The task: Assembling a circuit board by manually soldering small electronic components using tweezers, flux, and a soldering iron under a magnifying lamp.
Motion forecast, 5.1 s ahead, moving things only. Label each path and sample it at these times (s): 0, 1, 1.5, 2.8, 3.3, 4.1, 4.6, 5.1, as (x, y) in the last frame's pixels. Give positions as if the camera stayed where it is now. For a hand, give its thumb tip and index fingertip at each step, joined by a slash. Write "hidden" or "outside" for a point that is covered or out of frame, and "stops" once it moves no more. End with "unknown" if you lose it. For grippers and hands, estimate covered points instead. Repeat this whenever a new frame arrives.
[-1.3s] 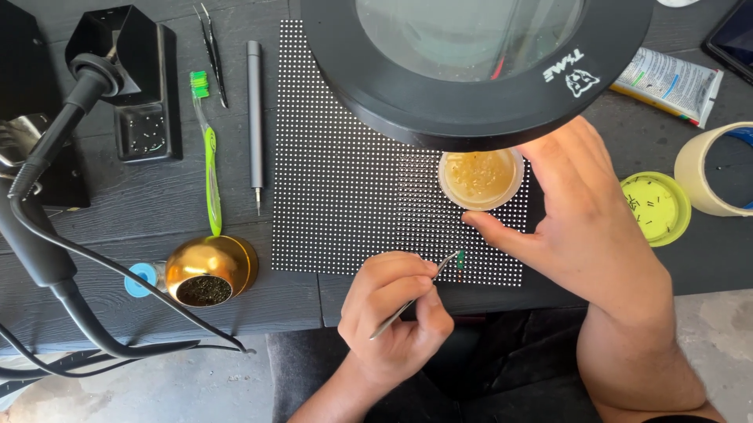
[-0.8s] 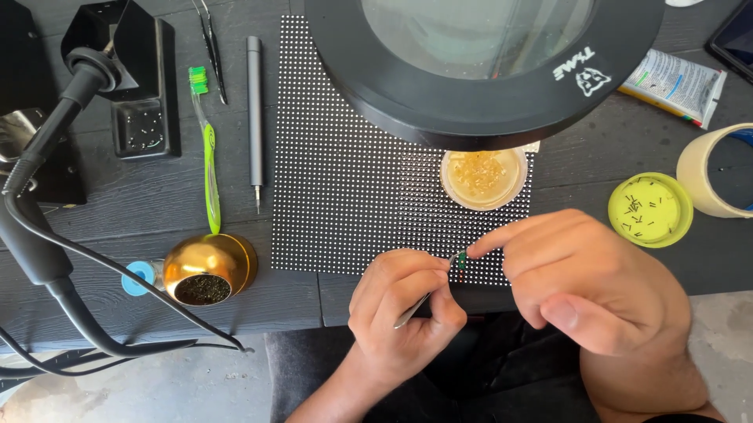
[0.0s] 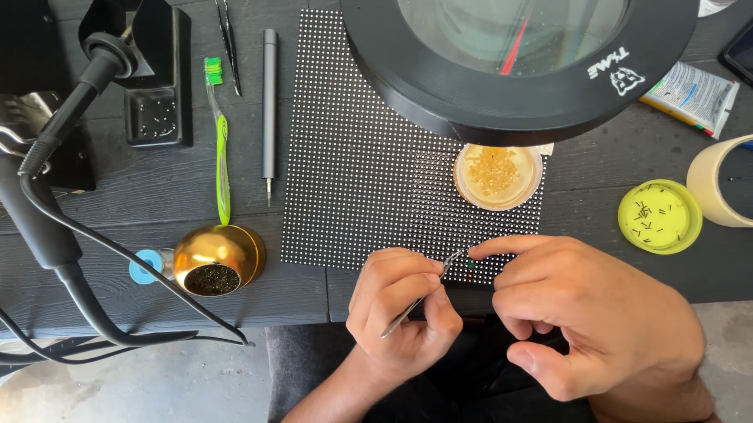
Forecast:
silver curved-tip tweezers: (419, 297) (428, 290) (439, 288) (435, 297) (425, 298) (419, 323) (429, 303) (432, 295)
small round tub of amber flux: (498, 173) (498, 173) (482, 202) (478, 207) (486, 189) (493, 182) stops
left hand: (432, 279)/(430, 283) (438, 282)/(433, 282) (440, 274)/(445, 280) (447, 278)/(446, 283) (436, 287)/(431, 291) (435, 320)/(426, 320) (434, 296)/(431, 298) (440, 290)/(438, 287)
right hand: (521, 350)/(544, 346) (469, 217)/(520, 132) (463, 228)/(490, 179) (465, 229)/(483, 184) (472, 218)/(488, 160) (530, 214)/(523, 220) (633, 119)/(696, 50) (471, 238)/(511, 143)

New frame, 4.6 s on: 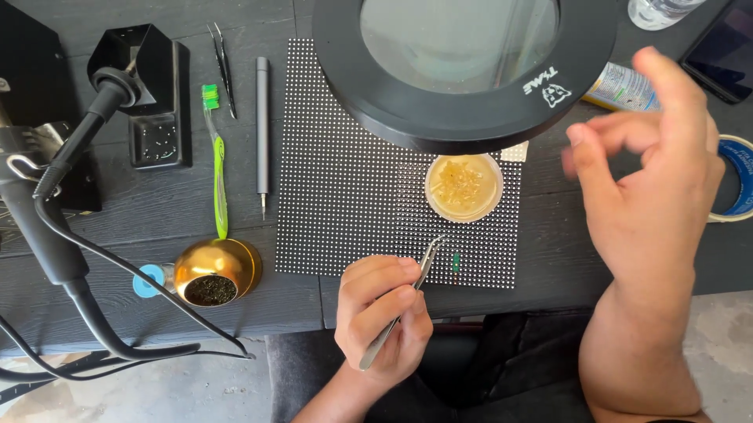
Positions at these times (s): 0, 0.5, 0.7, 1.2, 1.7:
small round tub of amber flux: (464, 186) (464, 186) (457, 205) (449, 213) (449, 213)
left hand: (412, 293)/(407, 294) (416, 287)/(413, 283) (420, 286)/(417, 285) (426, 275)/(426, 276) (427, 275)/(427, 278)
right hand: (586, 125)/(631, 63) (445, 239)/(476, 151) (443, 234)/(462, 171) (442, 236)/(450, 181) (444, 236)/(451, 181)

